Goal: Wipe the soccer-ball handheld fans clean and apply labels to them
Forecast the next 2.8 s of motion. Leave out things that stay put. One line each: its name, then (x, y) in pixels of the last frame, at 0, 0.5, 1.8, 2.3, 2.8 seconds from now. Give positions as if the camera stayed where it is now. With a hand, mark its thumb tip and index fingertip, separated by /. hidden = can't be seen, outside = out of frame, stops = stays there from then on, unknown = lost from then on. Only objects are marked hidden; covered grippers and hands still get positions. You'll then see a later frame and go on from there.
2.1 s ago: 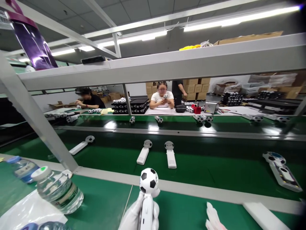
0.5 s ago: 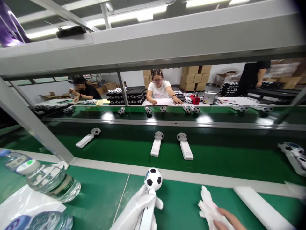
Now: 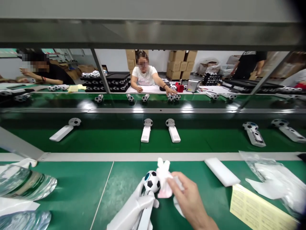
white soccer-ball handheld fan: (149, 201) (149, 205) hidden (151, 132) (151, 132)
white soccer-ball handheld fan: (147, 130) (147, 130) (147, 130) (182, 125) (161, 169)
white pink-stained wiping glove: (167, 181) (162, 173) (180, 165) (180, 165) (186, 178)
left hand: (150, 196)/(155, 195) (153, 192)/(155, 190) (152, 133)/(149, 121) (173, 135)/(164, 126) (154, 172)/(155, 167)
right hand: (171, 181)/(169, 183) (162, 169)/(160, 171) unknown

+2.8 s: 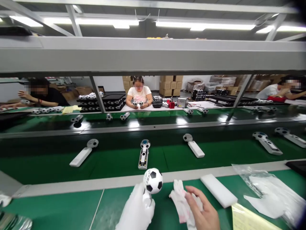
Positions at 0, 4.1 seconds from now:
white soccer-ball handheld fan: (150, 194) (134, 190)
left hand: (148, 199)/(150, 192) (131, 200)/(130, 177)
right hand: (186, 194)/(185, 189) (155, 208)/(155, 197)

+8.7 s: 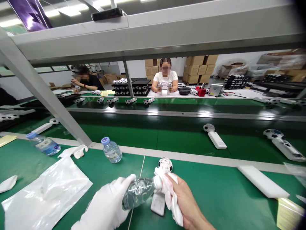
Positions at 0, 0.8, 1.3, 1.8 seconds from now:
white pink-stained wiping glove: (168, 190) (169, 186) (175, 186) (172, 187)
clear bottle with white and green cap: (138, 193) (135, 187) (110, 174) (84, 161)
left hand: (124, 198)/(134, 178) (124, 193)/(126, 173) unknown
right hand: (166, 173)/(161, 178) (166, 171)/(166, 178) (173, 181)/(172, 183) (170, 184)/(169, 185)

